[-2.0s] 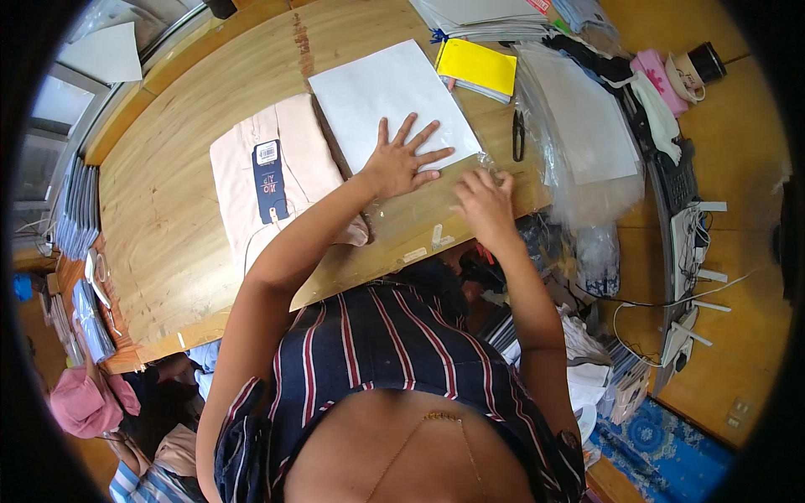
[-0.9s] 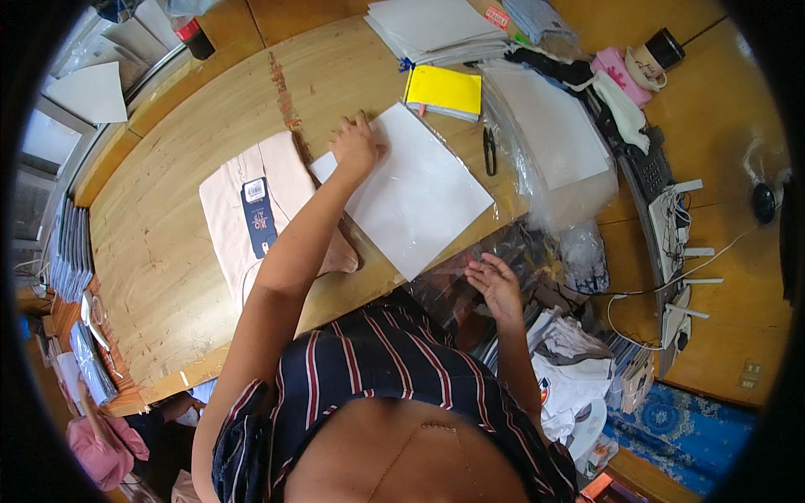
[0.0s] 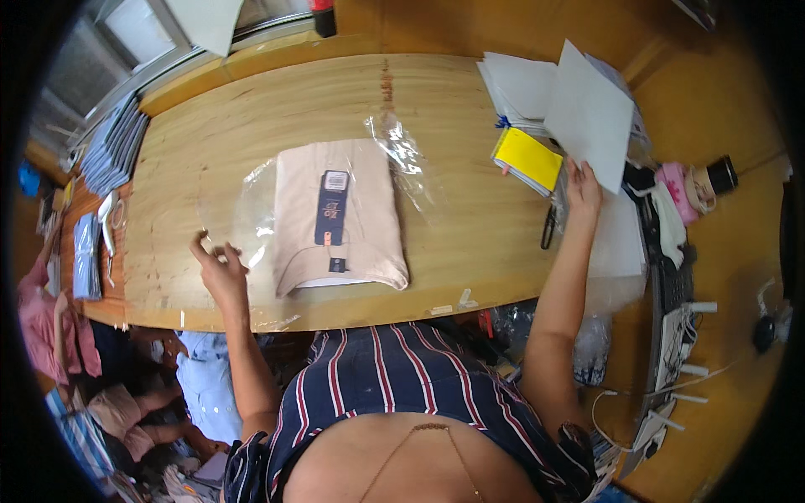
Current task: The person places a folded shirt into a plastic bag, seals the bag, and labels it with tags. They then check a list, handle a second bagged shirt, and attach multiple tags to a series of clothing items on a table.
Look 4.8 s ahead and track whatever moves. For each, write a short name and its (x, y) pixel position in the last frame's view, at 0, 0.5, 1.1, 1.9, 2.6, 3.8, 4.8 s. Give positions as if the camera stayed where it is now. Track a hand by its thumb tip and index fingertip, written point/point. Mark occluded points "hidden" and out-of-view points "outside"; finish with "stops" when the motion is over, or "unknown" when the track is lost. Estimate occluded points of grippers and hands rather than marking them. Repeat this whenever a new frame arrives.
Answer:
folded pale pink shirt with tag: (340, 216) (340, 216) (340, 216) (340, 216) (340, 216) (324, 210) (338, 224)
clear plastic bag: (321, 207) (322, 233) (337, 232) (292, 31) (323, 116) (329, 216) (351, 211)
white cardboard sheet: (589, 116) (537, 91) stops
left hand: (227, 243)/(208, 233) (291, 204)/(280, 183) (328, 129)/(339, 119) (221, 76)/(214, 71) (284, 165)/(282, 163) (284, 302)/(278, 304) (347, 134)/(351, 134)
right hand: (585, 161)/(582, 158) (446, 140)/(458, 118) (431, 197)/(426, 182) (384, 30)/(387, 27) (396, 148)/(401, 144) (407, 263)/(409, 261) (402, 218)/(406, 202)

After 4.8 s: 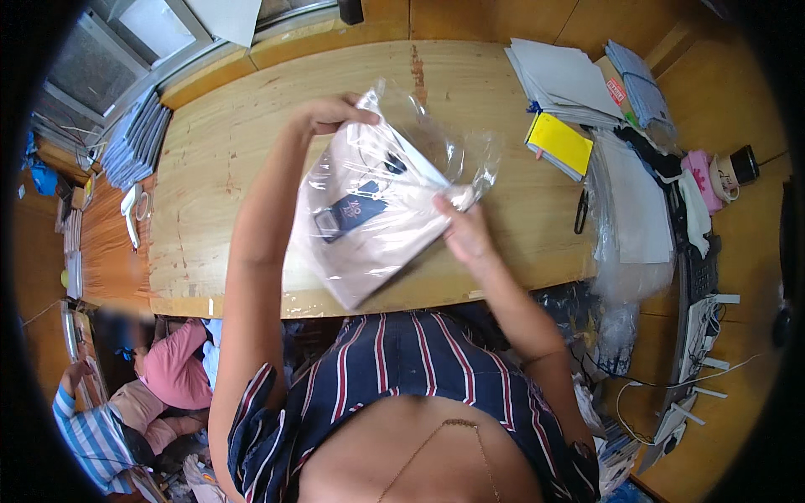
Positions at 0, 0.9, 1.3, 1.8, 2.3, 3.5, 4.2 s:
folded pale pink shirt with tag: (371, 207) (425, 170) (426, 169) (431, 165) (432, 165) (454, 212) (458, 192)
clear plastic bag: (384, 195) (425, 175) (426, 172) (430, 165) (432, 165) (455, 209) (458, 190)
left hand: (377, 118)/(379, 118) (366, 201)/(367, 206) (371, 182)/(368, 198) (402, 204)/(405, 182) (385, 236)/(378, 204) (454, 205)/(451, 176) (452, 207)/(447, 183)
right hand: (436, 200)/(439, 185) (499, 216)/(492, 219) (488, 186)/(494, 196) (473, 196)/(472, 177) (486, 236)/(492, 200) (467, 187)/(477, 168) (465, 190)/(473, 170)

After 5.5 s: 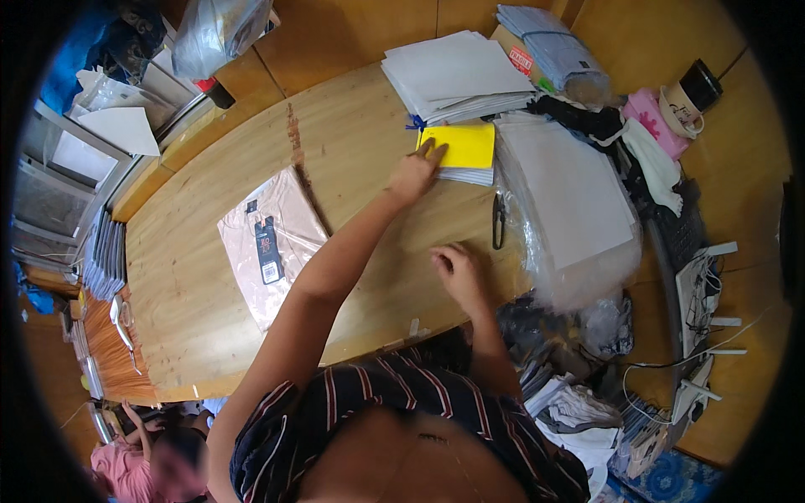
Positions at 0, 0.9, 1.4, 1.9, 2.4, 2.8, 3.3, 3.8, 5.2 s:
yellow notebook: (458, 150) (420, 183) (419, 182) (422, 182) stops
pink pen: hidden (472, 138) (480, 151) (504, 180) (496, 173) (495, 172) (496, 173) (494, 172) (449, 181)
left hand: (437, 173)/(441, 146) (384, 200)/(381, 203) (383, 203)/(378, 195) (385, 205)/(378, 190) (385, 206)/(375, 187) (386, 203)/(379, 193) (386, 206)/(374, 179) (385, 205)/(373, 178) (390, 198)/(384, 191)
right hand: (439, 258)/(438, 253) (465, 135)/(469, 123) (500, 144)/(488, 145) (476, 166)/(476, 176) (470, 163)/(471, 178) (468, 166)/(469, 178) (471, 165)/(471, 177) (469, 164)/(469, 175) (442, 175)/(439, 147)

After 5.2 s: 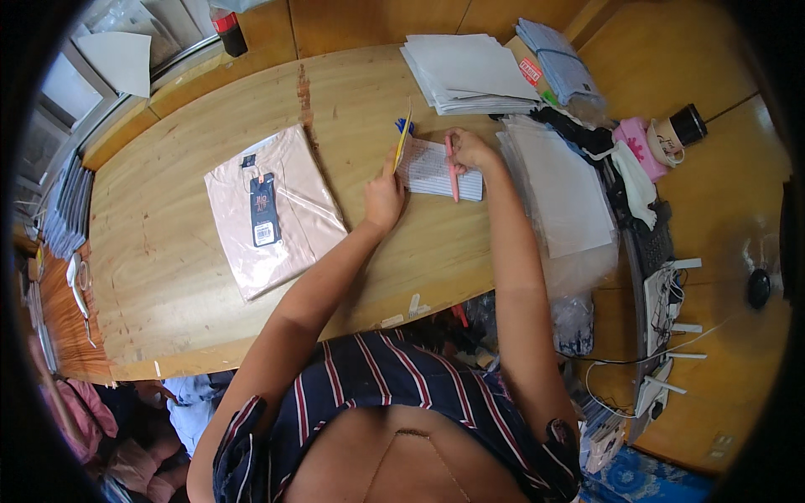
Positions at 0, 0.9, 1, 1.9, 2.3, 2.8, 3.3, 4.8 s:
folded pale pink shirt with tag: (274, 210) (273, 222) (276, 222) (288, 245) (272, 238) (152, 184) (565, 104) (566, 76)
clear plastic bag: (274, 210) (273, 222) (276, 222) (288, 245) (272, 238) (152, 184) (565, 104) (566, 76)
pink pen: (452, 167) (461, 198) (461, 198) (461, 198) (461, 198) hidden hidden hidden
bundle of bagged light blue shirts: (557, 60) (557, 60) (557, 60) (564, 60) (580, 46) (387, 157) (387, 157) (332, 286)
blue fabric tie strip: (555, 53) (555, 53) (555, 53) (561, 49) (531, 60) (347, 165) (347, 165) (333, 339)
left hand: (399, 173)/(394, 165) (236, 238)/(233, 229) (237, 239)/(236, 230) (250, 277)/(244, 262) (223, 270)/(211, 250) (125, 264)/(137, 225) (386, 196)/(379, 161) (154, 198)/(159, 165)
right hand: (446, 160)/(444, 134) (321, 230)/(323, 211) (326, 234)/(325, 214) (551, 72)/(552, 83) (573, 38)/(569, 40) (397, 198)/(381, 179) (574, 99)/(576, 86) (325, 296)/(346, 233)

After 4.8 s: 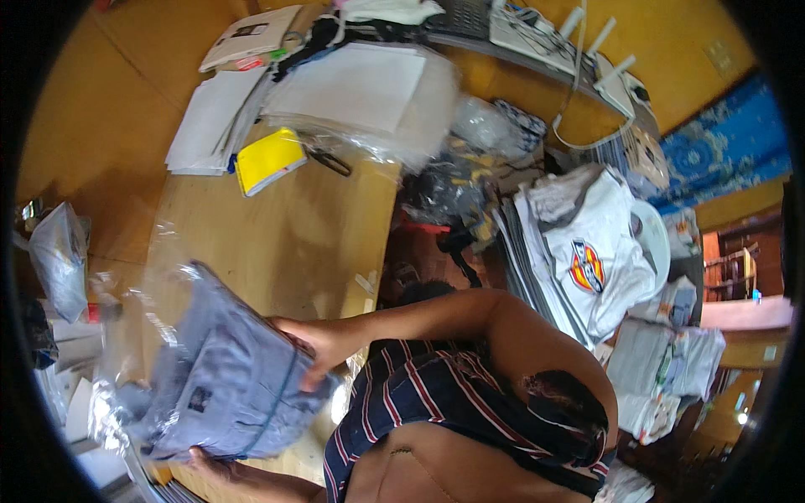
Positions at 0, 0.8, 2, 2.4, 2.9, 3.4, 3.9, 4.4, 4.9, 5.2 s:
bundle of bagged light blue shirts: (226, 377) (526, 381) (607, 383) (647, 327) (634, 354) (630, 336) (619, 341) (647, 343) (653, 310) (651, 307)
blue fabric tie strip: (279, 396) hidden hidden hidden hidden hidden hidden (646, 368) (657, 333) (620, 334)
left hand: (187, 441)/(169, 424) (370, 356)/(370, 329) (621, 344)/(628, 343) (670, 309)/(676, 295) (670, 320)/(674, 312) (663, 312)/(667, 299) (661, 318)/(669, 304) (685, 322)/(686, 314) (683, 297)/(685, 289) (674, 296)/(675, 287)
right hand: (296, 364)/(258, 319) (516, 379)/(512, 323) (562, 465)/(573, 472) (582, 444)/(588, 452) (569, 448)/(580, 452) (574, 451)/(582, 449) (585, 449)/(588, 446) (576, 452)/(581, 450) stops

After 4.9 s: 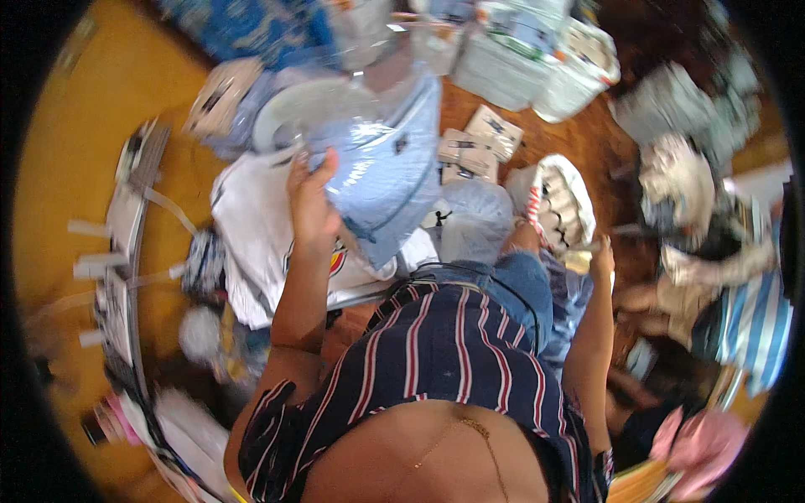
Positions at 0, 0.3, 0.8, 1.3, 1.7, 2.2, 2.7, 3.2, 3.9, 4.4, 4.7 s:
bundle of bagged light blue shirts: (377, 170) (367, 191) (288, 399) outside outside outside outside outside outside outside outside
blue fabric tie strip: (396, 214) (360, 342) (329, 464) outside outside outside outside outside outside (191, 500) hidden
left hand: (331, 154)/(323, 138) (313, 214)/(301, 199) (269, 460)/(252, 454) outside outside outside outside outside outside outside outside
right hand: (594, 250)/(600, 231) (588, 245)/(601, 223) (545, 247)/(546, 225) (469, 249)/(453, 234) (338, 443)/(325, 447) (284, 490)/(280, 490) (297, 499)/(287, 501) outside outside unknown

